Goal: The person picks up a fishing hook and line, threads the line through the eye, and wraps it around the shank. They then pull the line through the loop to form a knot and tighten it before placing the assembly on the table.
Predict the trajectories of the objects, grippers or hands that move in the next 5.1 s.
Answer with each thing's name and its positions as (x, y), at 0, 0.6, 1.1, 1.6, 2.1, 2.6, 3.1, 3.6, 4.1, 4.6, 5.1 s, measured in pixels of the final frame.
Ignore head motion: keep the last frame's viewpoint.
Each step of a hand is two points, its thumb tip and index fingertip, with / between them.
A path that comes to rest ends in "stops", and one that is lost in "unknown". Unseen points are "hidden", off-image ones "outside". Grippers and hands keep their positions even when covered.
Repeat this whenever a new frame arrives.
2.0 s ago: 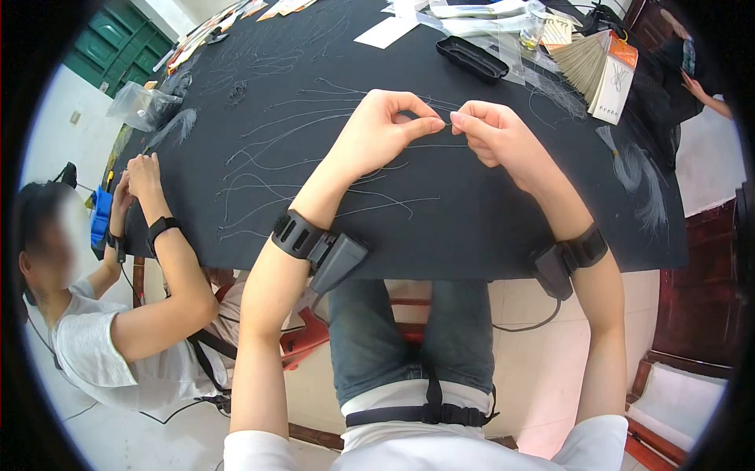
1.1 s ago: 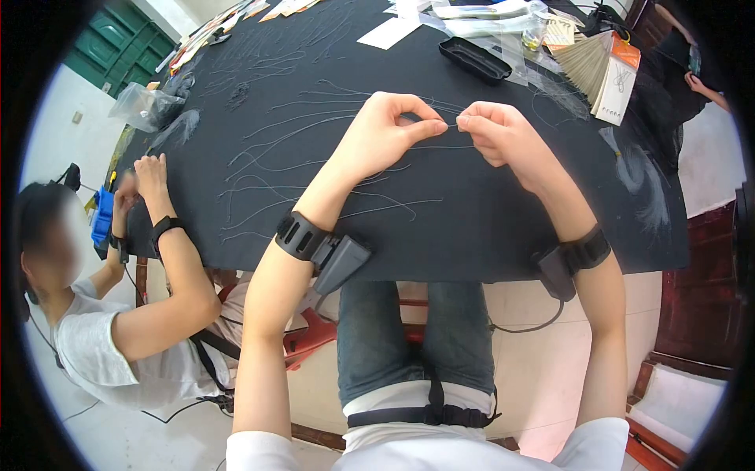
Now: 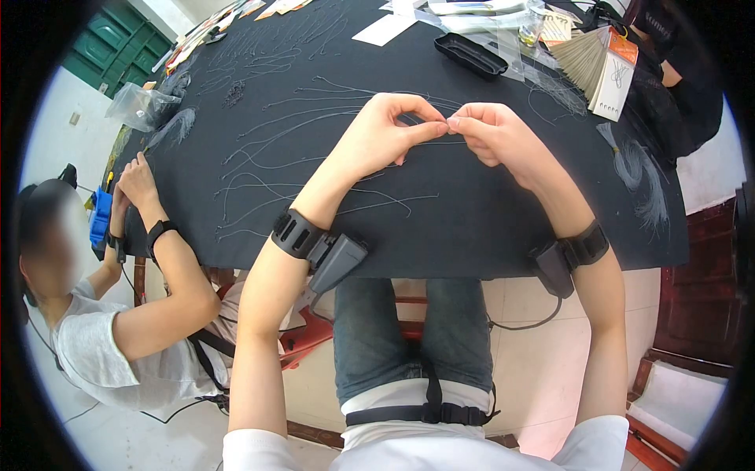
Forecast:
small metal fishing hook: (447, 125) (443, 125) (442, 125) (444, 126) (443, 121) (433, 113) (432, 107) (444, 109) (452, 117) (450, 114) (441, 101)
thin gray fishing line: (449, 125) (446, 125) (445, 125) (446, 124) (447, 121) (447, 111) (446, 107) (451, 109) (455, 116) (452, 116) (447, 105)
left hand: (443, 130)/(440, 129) (441, 128)/(441, 128) (438, 128)/(437, 131) (440, 129)/(438, 131) (440, 124)/(438, 126) (431, 114)/(431, 115) (428, 108)/(428, 110) (440, 116)/(437, 112) (445, 123)/(448, 114) (440, 117)/(443, 114) (434, 105)/(436, 103)
right hand: (452, 120)/(456, 135) (449, 120)/(452, 137) (451, 120)/(450, 134) (450, 123)/(447, 132) (452, 117)/(450, 128) (471, 102)/(452, 103) (470, 99)/(457, 84) (469, 98)/(457, 78) (458, 111)/(442, 91) (454, 116)/(438, 97) (456, 108)/(450, 121)

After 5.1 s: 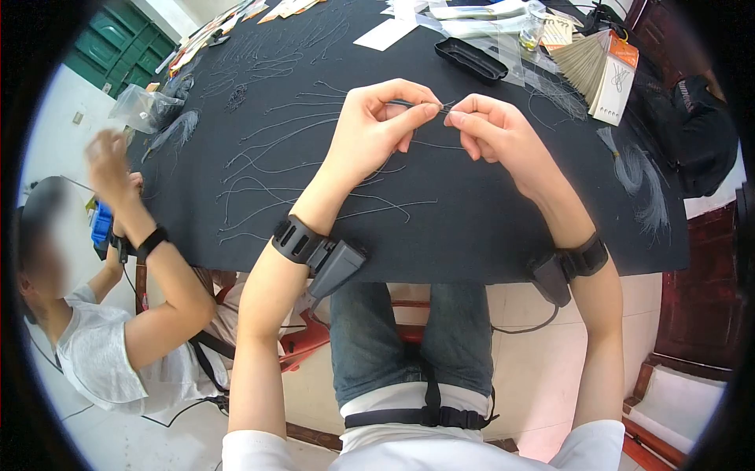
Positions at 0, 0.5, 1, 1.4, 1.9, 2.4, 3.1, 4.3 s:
small metal fishing hook: (441, 107) (410, 84) (409, 96) (422, 93) (441, 119) (436, 113) (437, 104) (448, 112)
left hand: (434, 111)/(436, 109) (408, 85)/(413, 90) (405, 95)/(406, 100) (417, 99)/(417, 101) (432, 125)/(429, 122) (430, 120)/(427, 118) (431, 106)/(432, 103) (437, 116)/(443, 112)
right hand: (456, 114)/(450, 126) (480, 98)/(476, 105) (501, 91)/(499, 98) (476, 96)/(474, 105) (454, 117)/(451, 131) (459, 115)/(453, 126) (472, 100)/(467, 82) (463, 116)/(459, 118)

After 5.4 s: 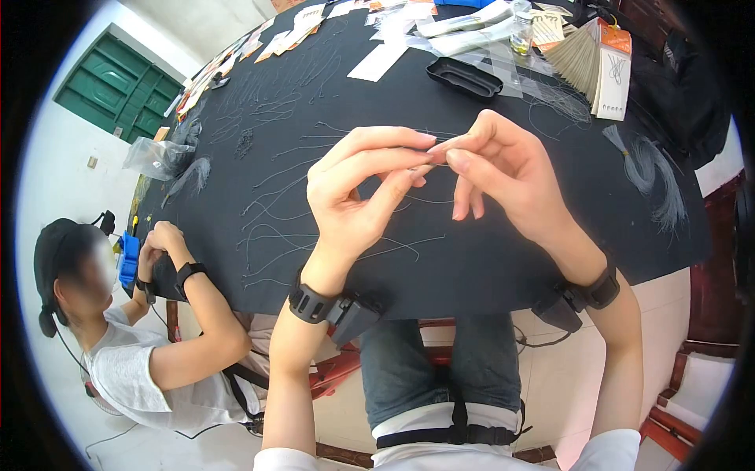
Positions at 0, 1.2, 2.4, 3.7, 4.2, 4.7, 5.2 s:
small metal fishing hook: (429, 162) (432, 159) (434, 153) (440, 163) (449, 173) (439, 158) (432, 154)
left hand: (417, 164)/(425, 155) (416, 163)/(423, 151) (422, 161)/(426, 150) (429, 170)/(431, 166) (437, 182)/(439, 174) (428, 167)/(429, 164) (424, 162)/(423, 160)
right hand: (458, 156)/(457, 158) (455, 159)/(450, 159) (453, 153)/(451, 158) (447, 163)/(454, 165) (450, 153)/(455, 158) (446, 157)/(449, 161) (441, 171)/(446, 174)

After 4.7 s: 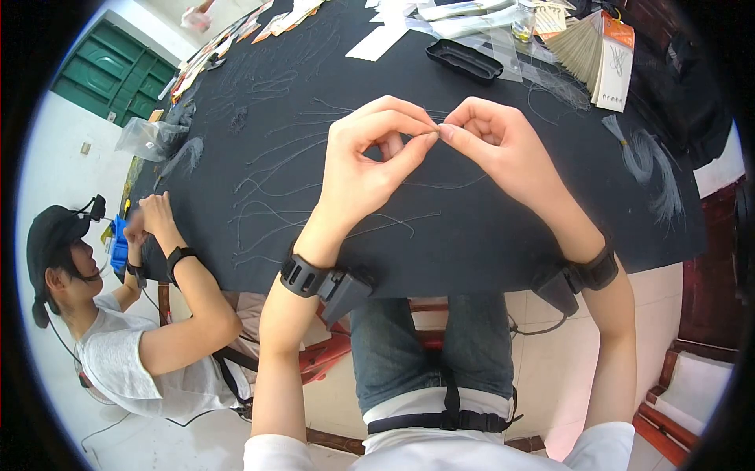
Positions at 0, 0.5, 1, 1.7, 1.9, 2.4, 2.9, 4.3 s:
small metal fishing hook: (438, 131) (430, 128) (449, 150) (435, 123) (430, 118) (433, 129) (441, 136) (452, 146)
left hand: (426, 139)/(427, 136) (421, 135)/(421, 133) (435, 156)/(439, 152) (426, 132)/(428, 127) (420, 127)/(423, 122) (424, 133)/(426, 130) (429, 139)/(434, 137) (440, 149)/(445, 142)
right hand: (444, 130)/(447, 136) (439, 144)/(444, 148) (449, 122)/(451, 131) (438, 137)/(441, 145) (436, 140)/(444, 147) (437, 146)/(440, 149) (452, 124)/(447, 133) (459, 121)/(445, 130)

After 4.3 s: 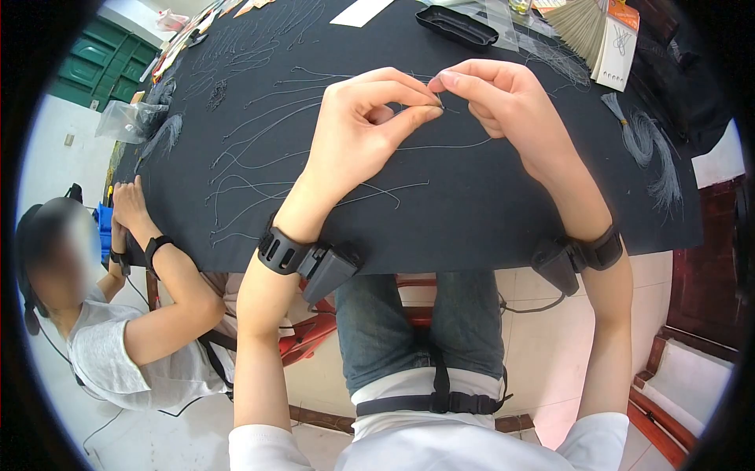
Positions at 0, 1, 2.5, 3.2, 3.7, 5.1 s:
small metal fishing hook: (442, 108) (433, 92) (410, 85) (416, 91) (431, 106) (422, 85)
thin gray fishing line: (439, 97) (437, 89) (417, 84) (422, 99) (434, 103) (424, 98)
left hand: (428, 111)/(434, 104) (423, 96)/(423, 91) (401, 87)/(402, 81) (404, 94)/(407, 90) (419, 107)/(422, 103) (399, 93)/(409, 82)
right hand: (451, 81)/(434, 91) (447, 83)/(433, 91) (443, 88)/(425, 90) (435, 101)/(423, 105) (441, 90)/(431, 104) (431, 113)/(423, 127)

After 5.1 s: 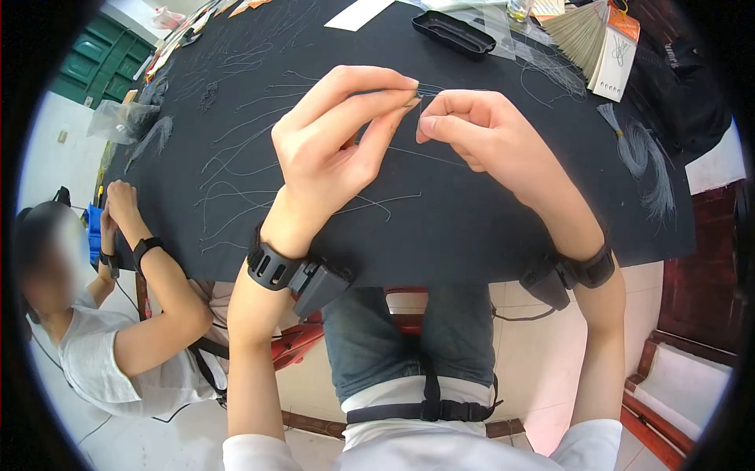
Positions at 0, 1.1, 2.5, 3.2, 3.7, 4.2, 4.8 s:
small metal fishing hook: (420, 97) (398, 82) (431, 105) (419, 119) (443, 134) (444, 128) (410, 94)
thin gray fishing line: (421, 110) (410, 104) (434, 106) (416, 127) (440, 122) (444, 113) (414, 108)
left hand: (396, 104)/(407, 93) (388, 89)/(389, 81) (415, 109)/(419, 102) (418, 117)/(420, 113) (430, 133)/(435, 128) (428, 125)/(434, 120) (400, 98)/(401, 91)
right hand: (428, 125)/(418, 138) (424, 127)/(430, 135) (433, 107)/(430, 124) (420, 133)/(426, 146) (441, 103)/(435, 126) (452, 93)/(441, 112) (423, 127)/(427, 133)

